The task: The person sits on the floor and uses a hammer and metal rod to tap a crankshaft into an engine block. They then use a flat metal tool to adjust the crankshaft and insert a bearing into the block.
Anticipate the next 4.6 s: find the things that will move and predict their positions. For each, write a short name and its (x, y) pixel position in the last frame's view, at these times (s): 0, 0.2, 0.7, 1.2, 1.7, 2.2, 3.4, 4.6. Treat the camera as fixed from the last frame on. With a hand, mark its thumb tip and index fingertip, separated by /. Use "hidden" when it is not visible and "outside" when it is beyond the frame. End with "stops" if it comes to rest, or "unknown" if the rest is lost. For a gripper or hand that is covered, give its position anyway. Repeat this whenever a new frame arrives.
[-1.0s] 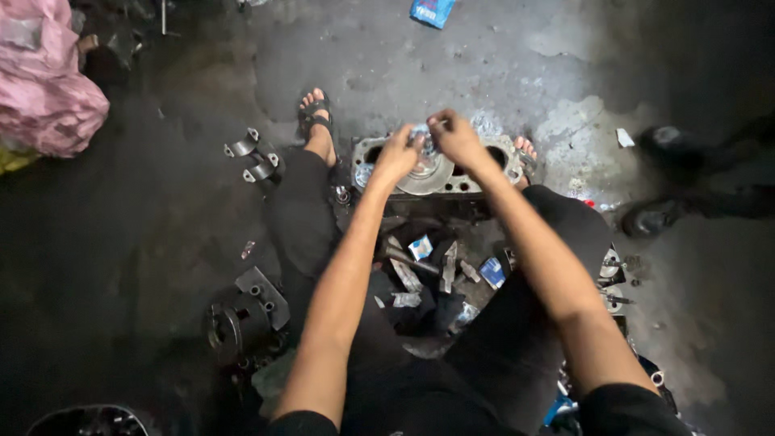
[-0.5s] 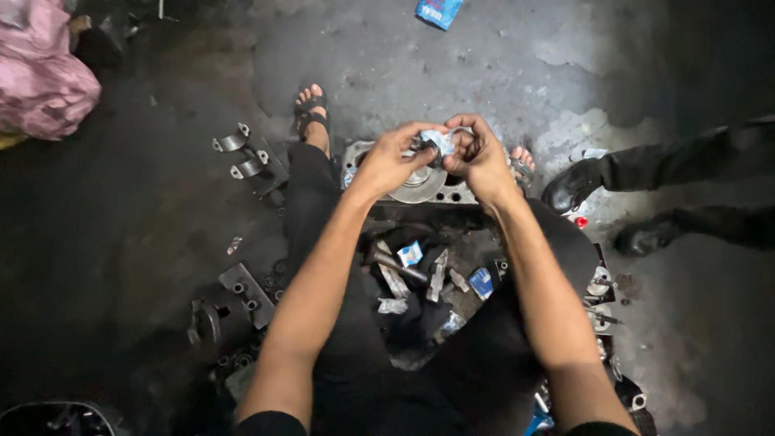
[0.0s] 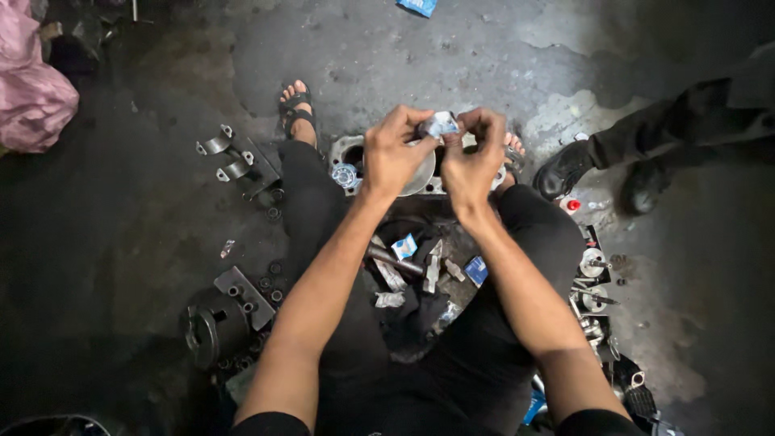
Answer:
steel ball bearing: (443, 125) (438, 123) (433, 121) (450, 113) (445, 118) (489, 109) (403, 145) (370, 159)
clear and blue plastic bearing wrapper: (438, 126) (431, 126) (419, 124) (429, 115) (418, 110) (422, 175) (356, 276) (356, 276)
left hand: (433, 134)/(426, 113) (428, 135)/(421, 114) (420, 128)/(419, 107) (423, 120)/(420, 105) (429, 114)/(423, 127) (428, 159)/(420, 167) (409, 161)/(398, 125) (282, 225)/(262, 226)
right hand: (449, 130)/(465, 117) (441, 141)/(454, 133) (449, 136)/(452, 115) (455, 128)/(465, 118) (452, 129)/(461, 122) (504, 118)/(507, 111) (422, 156)/(421, 141) (526, 334)/(536, 336)

